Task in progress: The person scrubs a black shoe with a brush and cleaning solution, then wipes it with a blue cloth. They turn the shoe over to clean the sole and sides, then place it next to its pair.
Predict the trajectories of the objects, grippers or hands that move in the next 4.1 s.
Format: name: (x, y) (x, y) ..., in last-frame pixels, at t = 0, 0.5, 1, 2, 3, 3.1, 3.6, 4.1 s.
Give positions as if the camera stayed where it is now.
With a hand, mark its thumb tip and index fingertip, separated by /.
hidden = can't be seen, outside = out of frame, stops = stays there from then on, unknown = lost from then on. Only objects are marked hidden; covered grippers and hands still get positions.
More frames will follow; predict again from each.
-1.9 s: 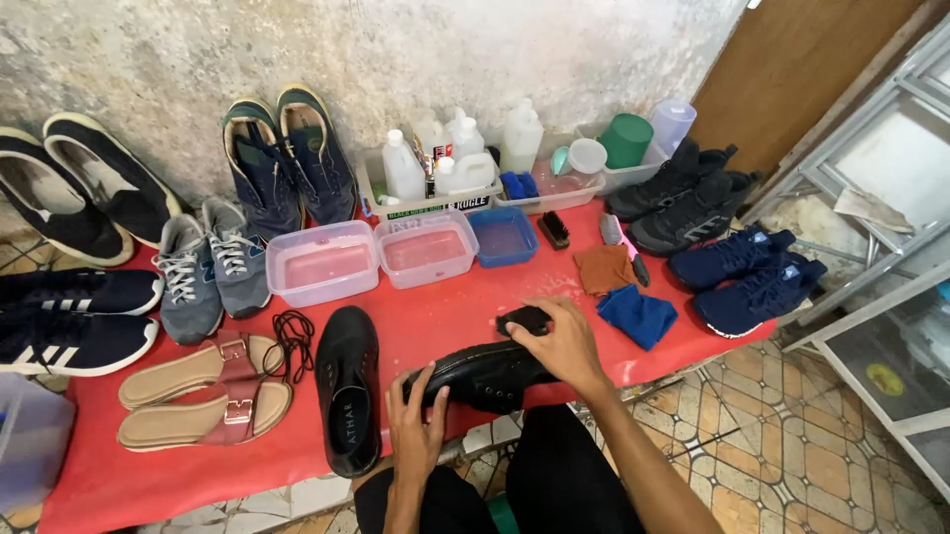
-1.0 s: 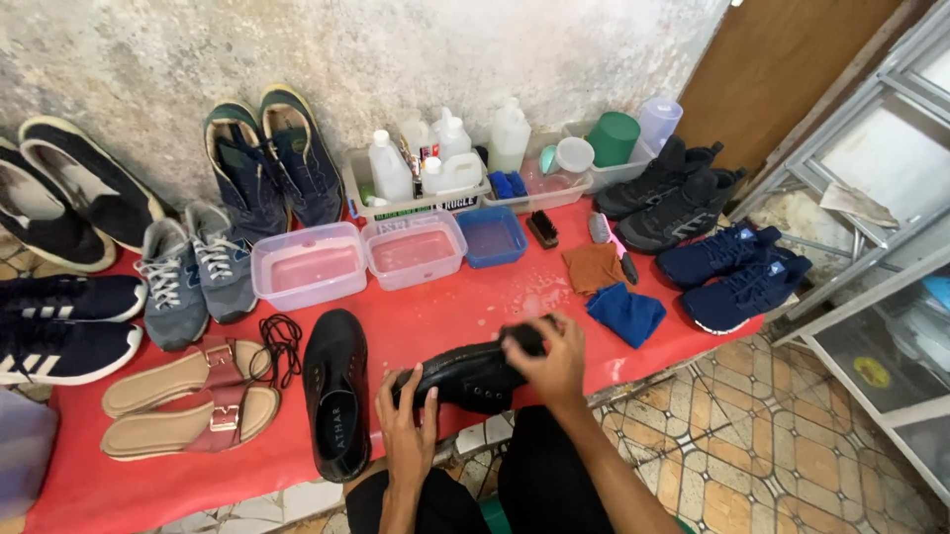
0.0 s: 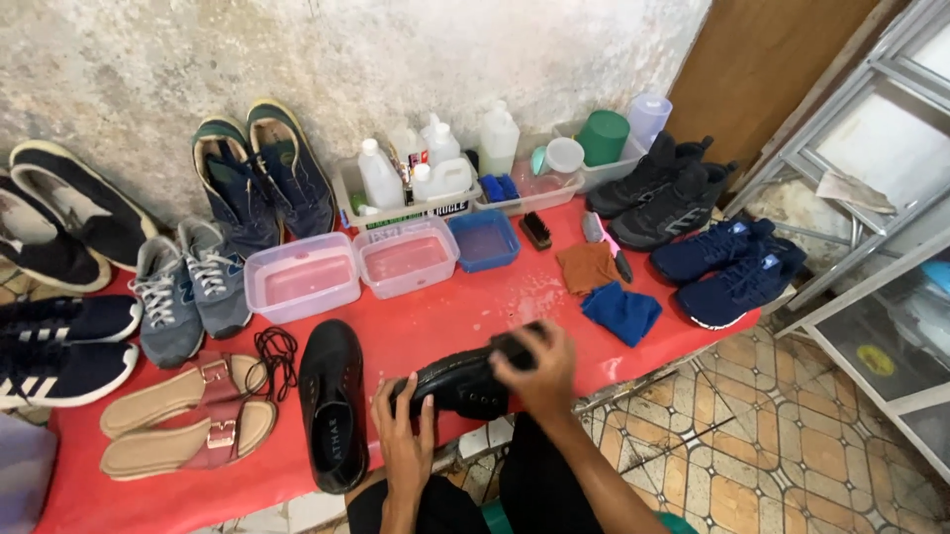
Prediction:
black scrubbing brush: (518, 346) (510, 349) (522, 352) (521, 339) (497, 349) (518, 332) stops
left hand: (427, 401)/(416, 377) (428, 401)/(427, 374) (427, 401)/(426, 373) (433, 404)/(429, 374) (433, 414)/(441, 373) stops
right hand: (496, 358)/(512, 328) (488, 364)/(507, 331) (506, 364)/(521, 334) (508, 355)/(518, 322) (479, 369)/(488, 335) (498, 347)/(513, 316) (499, 345)/(516, 318) (510, 342)/(528, 314)

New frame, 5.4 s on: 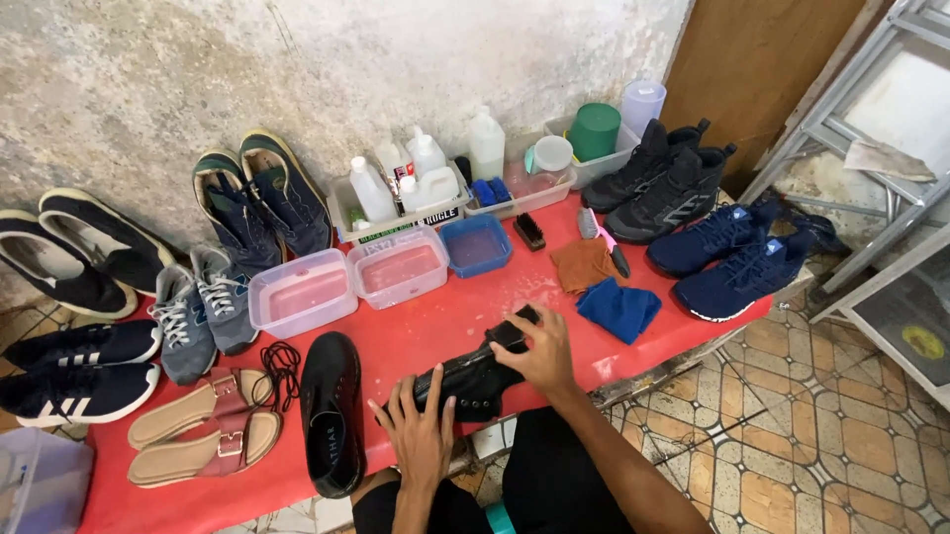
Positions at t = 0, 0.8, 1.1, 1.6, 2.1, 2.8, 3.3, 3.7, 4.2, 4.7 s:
right hand: (494, 344)/(506, 316) (489, 345)/(507, 319) (485, 358)/(501, 331) (508, 343)/(526, 327) (518, 338)/(535, 322) (505, 343)/(518, 325) (487, 348)/(499, 322) (482, 353)/(496, 325) (490, 343)/(507, 317) (497, 337)/(515, 309)

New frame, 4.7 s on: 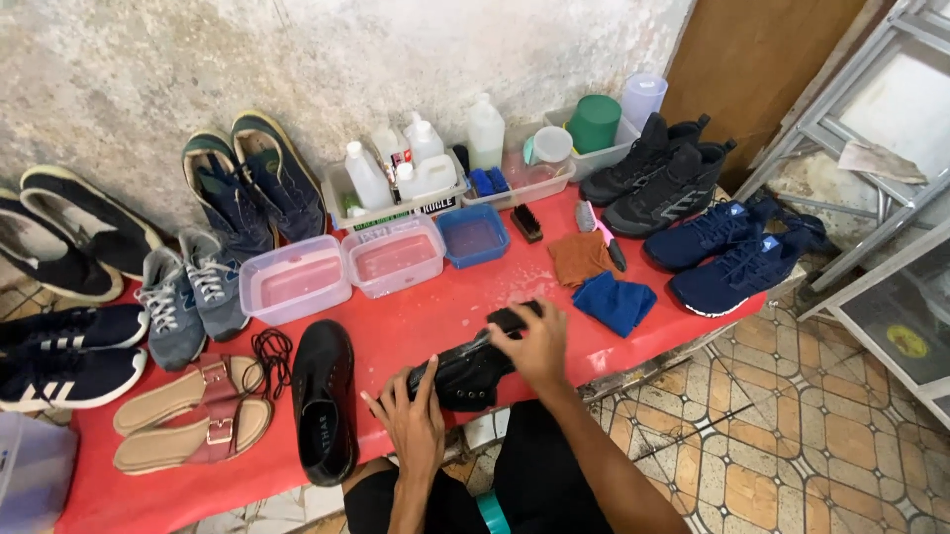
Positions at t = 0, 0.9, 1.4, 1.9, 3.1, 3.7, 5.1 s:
black scrubbing brush: (514, 319) (487, 341) (496, 339) (490, 339) (495, 331) (515, 319) (459, 350)
left hand: (430, 389)/(434, 358) (430, 390)/(433, 359) (431, 390)/(432, 360) (431, 390)/(432, 359) (402, 386)/(407, 373) (424, 377)/(427, 366) (421, 382)/(423, 372)
right hand: (492, 328)/(510, 301) (465, 357)/(474, 326) (474, 355)/(487, 324) (466, 358)/(477, 327) (471, 342)/(487, 314) (492, 328)/(507, 303) (439, 369)/(448, 337)

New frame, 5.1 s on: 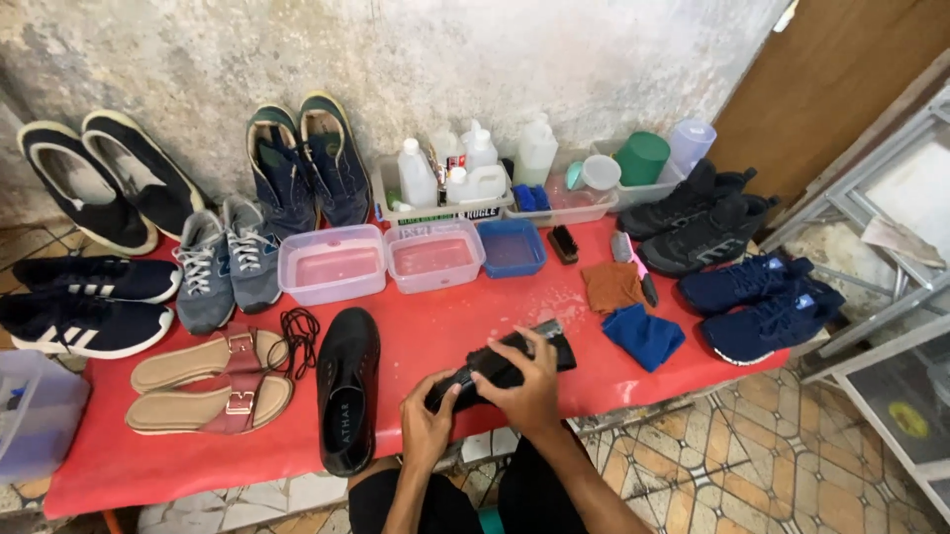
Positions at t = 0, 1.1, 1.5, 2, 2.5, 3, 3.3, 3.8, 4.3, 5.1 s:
black scrubbing brush: (499, 357) (483, 362) (505, 349) (471, 372) (453, 381) (456, 377) (449, 381) (470, 360) (470, 361) (440, 379)
left hand: (457, 384)/(457, 374) (453, 384)/(452, 369) (455, 396)/(446, 379) (456, 399)/(444, 377) (454, 406)/(443, 378) (451, 406)/(427, 372) (448, 405)/(426, 369) (459, 407)/(424, 369) (458, 409)/(422, 369) (443, 406)/(418, 365)
right hand: (476, 373)/(491, 343) (462, 378)/(471, 347) (481, 360)/(499, 331) (449, 388)/(460, 355) (430, 404)/(435, 371) (435, 395)/(440, 364) (432, 398)/(434, 371) (441, 374)/(456, 334) (442, 375)/(456, 341) (422, 403)/(421, 368)

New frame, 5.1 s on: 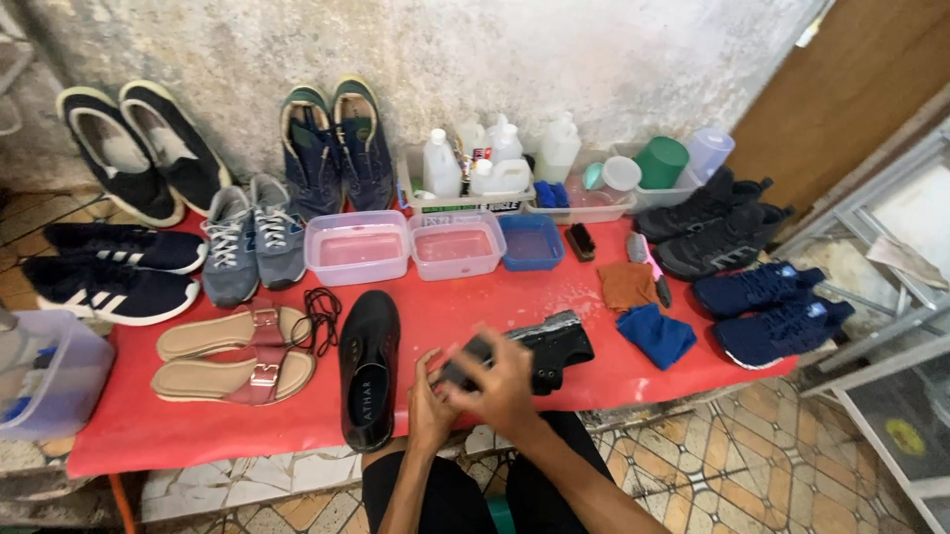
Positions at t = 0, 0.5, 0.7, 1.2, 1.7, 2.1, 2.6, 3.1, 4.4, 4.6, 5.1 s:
black scrubbing brush: (468, 363) (464, 368) (481, 357) (493, 345) (489, 351) (507, 348) (530, 342) (504, 353) (553, 331) (554, 334) (543, 334)
left hand: (465, 391)/(443, 351) (477, 394)/(446, 352) (475, 395)/(447, 354) (482, 396)/(447, 355) (481, 395)/(449, 357) (483, 396)/(463, 358) (480, 399)/(468, 369) (480, 398)/(470, 372) (483, 400)/(463, 372) (485, 400)/(466, 375) (487, 399)/(470, 367)
right hand: (448, 386)/(450, 351) (445, 392)/(449, 358) (459, 372)/(465, 344) (468, 359)/(480, 328) (467, 363)/(475, 334) (477, 357)/(494, 331) (502, 351)/(520, 324) (482, 378)/(492, 343) (531, 342)/(543, 317) (533, 343)/(546, 317) (518, 343)/(534, 316)

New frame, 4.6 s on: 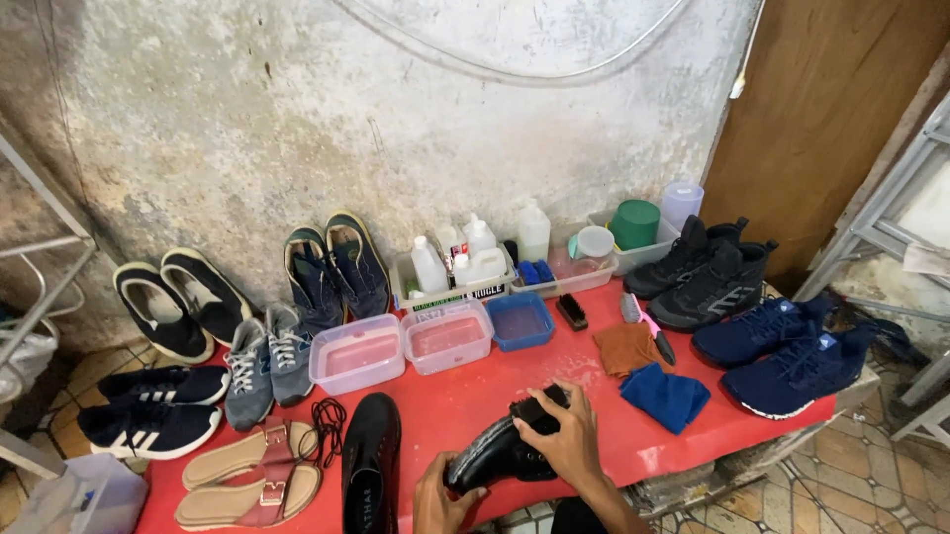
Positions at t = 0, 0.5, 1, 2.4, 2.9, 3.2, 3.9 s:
black scrubbing brush: (539, 409) (524, 412) (518, 416) (470, 460) (472, 448) (474, 447) (485, 445)
left hand: (485, 491)/(463, 466) (484, 490)/(463, 458) (483, 486)/(462, 457) (463, 489)/(462, 458) (475, 487)/(465, 469) (476, 488)/(465, 470) (482, 495)/(466, 468)
right hand: (519, 423)/(529, 393) (501, 426)/(513, 395) (497, 427)/(507, 397) (454, 494)/(453, 454) (452, 463)/(452, 439) (460, 465)/(455, 440) (469, 477)/(468, 440)

